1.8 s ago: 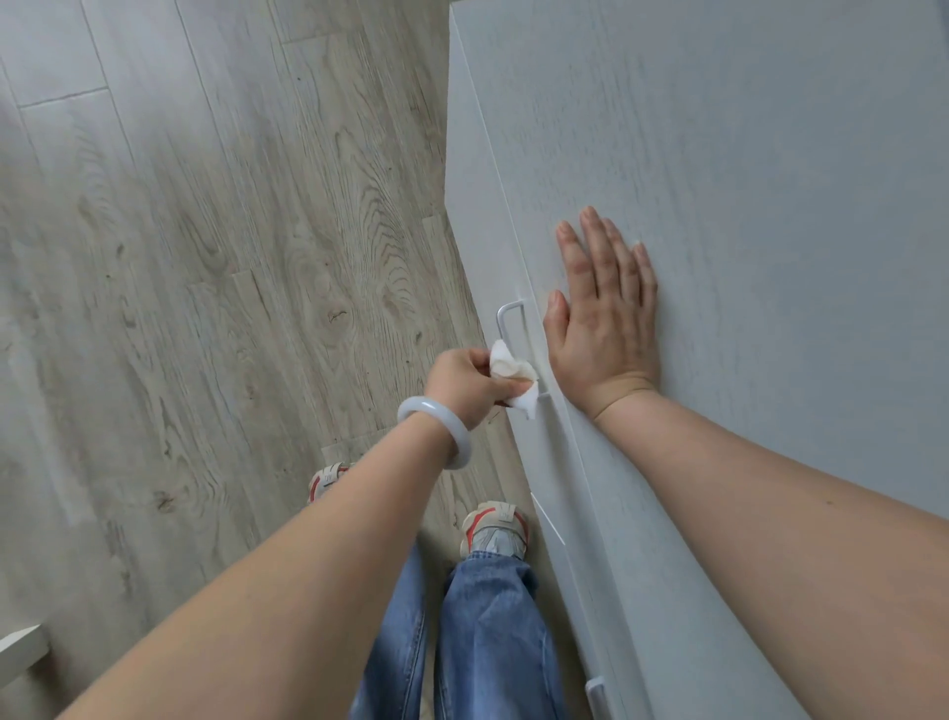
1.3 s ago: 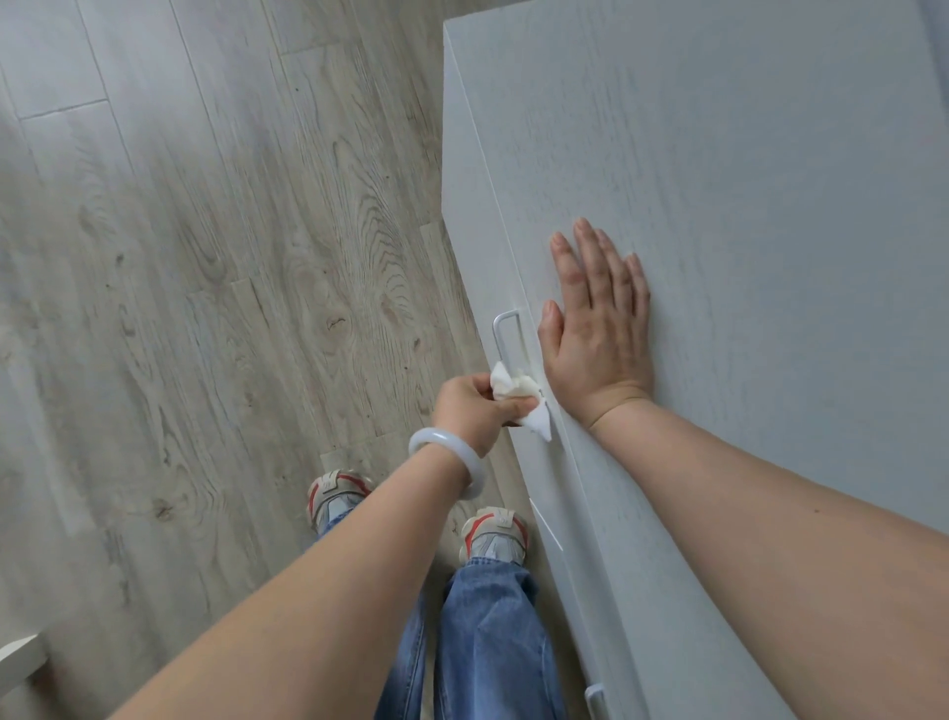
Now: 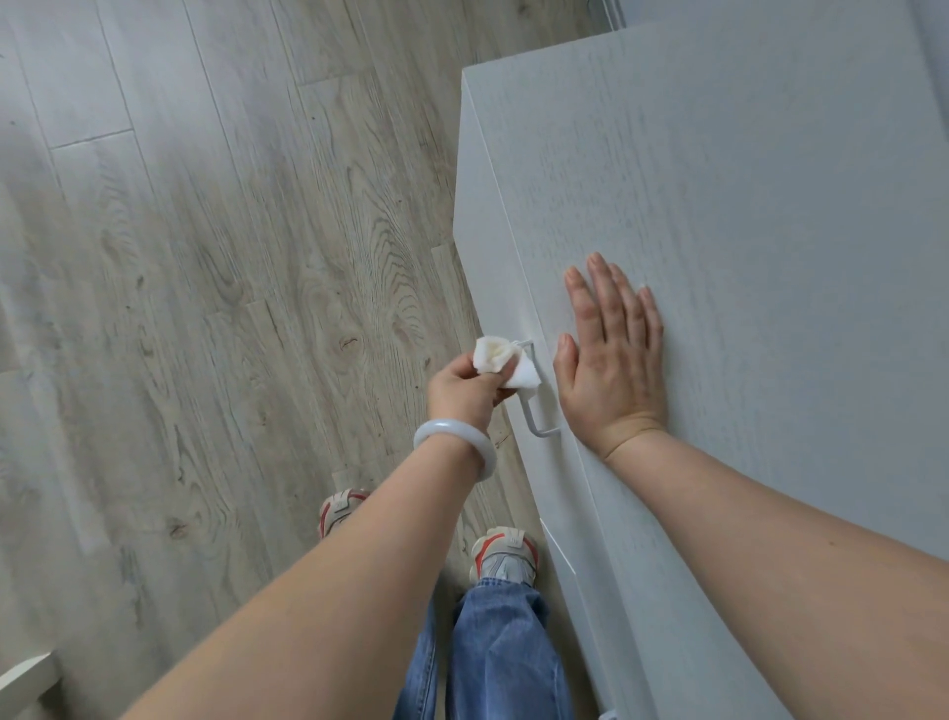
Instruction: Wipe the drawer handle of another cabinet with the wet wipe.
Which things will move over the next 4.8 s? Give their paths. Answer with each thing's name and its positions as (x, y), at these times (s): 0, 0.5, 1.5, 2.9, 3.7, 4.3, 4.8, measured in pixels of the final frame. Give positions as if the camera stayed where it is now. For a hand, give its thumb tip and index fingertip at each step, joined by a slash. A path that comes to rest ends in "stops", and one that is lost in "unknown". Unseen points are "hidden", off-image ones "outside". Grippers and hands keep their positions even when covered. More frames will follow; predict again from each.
white wet wipe: (504, 361) (527, 404) (517, 354) (519, 378) (506, 335) (513, 341) (518, 362)
left hand: (517, 363)/(511, 355) (544, 408)/(541, 403) (525, 339)/(532, 349) (530, 384)/(523, 379) (524, 351)/(502, 326) (520, 328)/(515, 340) (514, 361)/(521, 359)

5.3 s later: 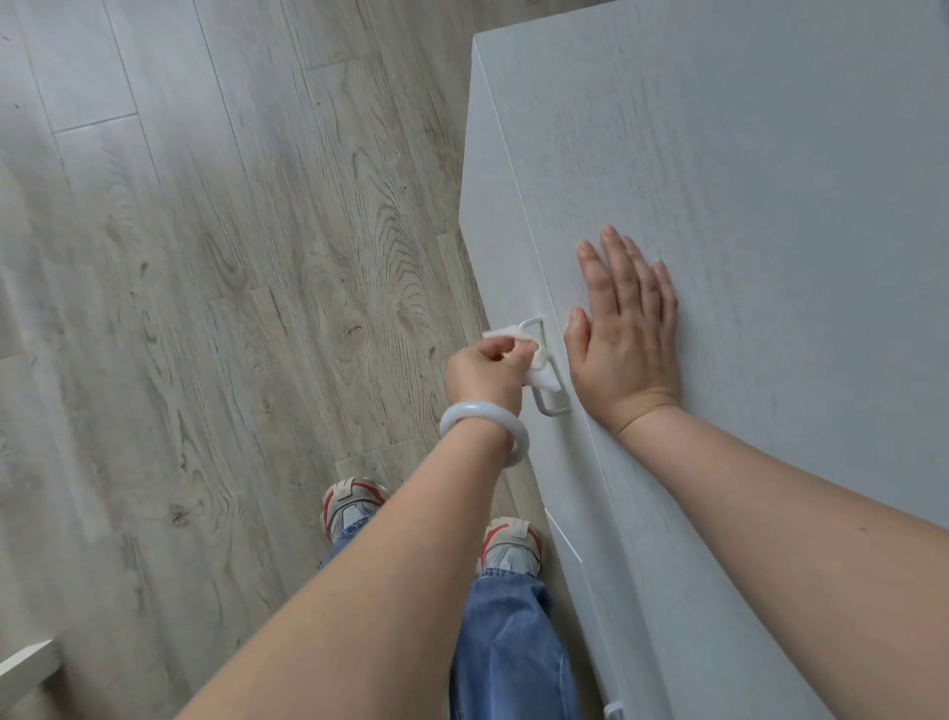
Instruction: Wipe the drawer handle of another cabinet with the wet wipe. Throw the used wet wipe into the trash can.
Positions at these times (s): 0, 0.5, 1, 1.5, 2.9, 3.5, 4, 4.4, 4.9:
white wet wipe: (532, 353) (534, 369) (547, 406) (490, 358) (537, 394) (544, 419) (480, 418) outside hidden
left hand: (531, 345)/(530, 350) (541, 360)/(538, 364) (578, 414)/(565, 413) (497, 365)/(477, 340) (549, 403)/(527, 378) (557, 420)/(551, 408) (494, 434)/(483, 384) outside unknown
right hand: (584, 308)/(594, 242) (584, 308)/(594, 242) (583, 307)/(594, 241) (584, 306)/(595, 242) (584, 307)/(596, 242) (581, 308)/(591, 244) (586, 406)/(592, 344) outside unknown

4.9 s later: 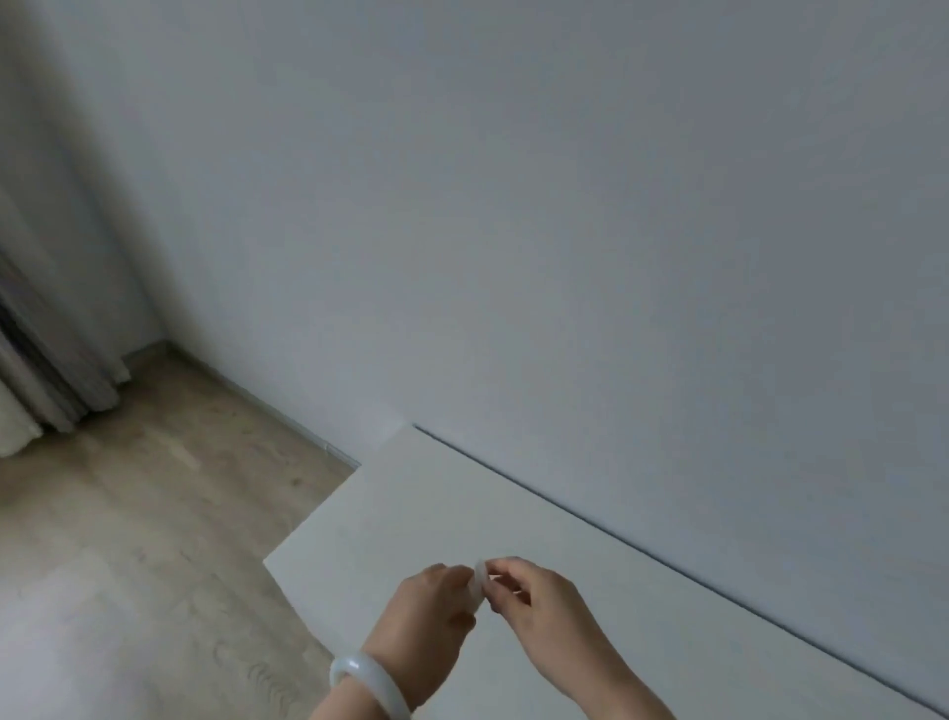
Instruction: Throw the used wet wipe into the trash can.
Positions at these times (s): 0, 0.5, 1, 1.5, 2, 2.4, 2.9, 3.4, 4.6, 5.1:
white wet wipe: (477, 585) (732, 681) hidden hidden hidden hidden hidden hidden hidden hidden
left hand: (469, 605)/(468, 604) (704, 673)/(709, 715) unknown
right hand: (480, 580)/(473, 575) (731, 698)/(725, 686) unknown

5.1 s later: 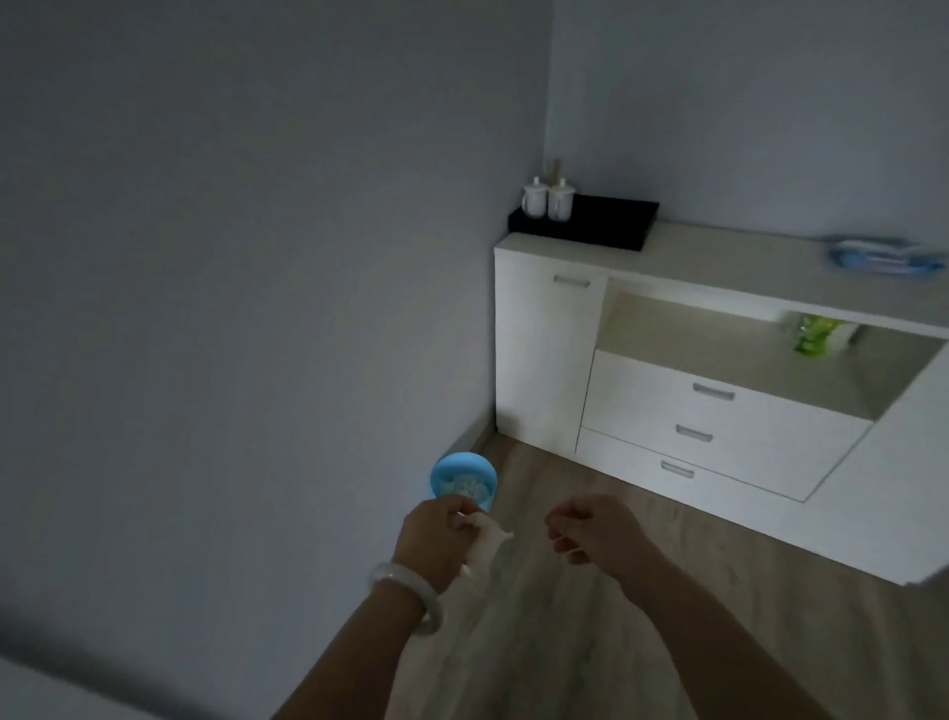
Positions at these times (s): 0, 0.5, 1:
white wet wipe: (483, 542) (479, 426) (469, 397)
left hand: (474, 515)/(479, 518) (475, 414)/(480, 415) (471, 389)/(469, 399)
right hand: (556, 523)/(548, 528) (558, 418)/(557, 423) (508, 384)/(509, 391)

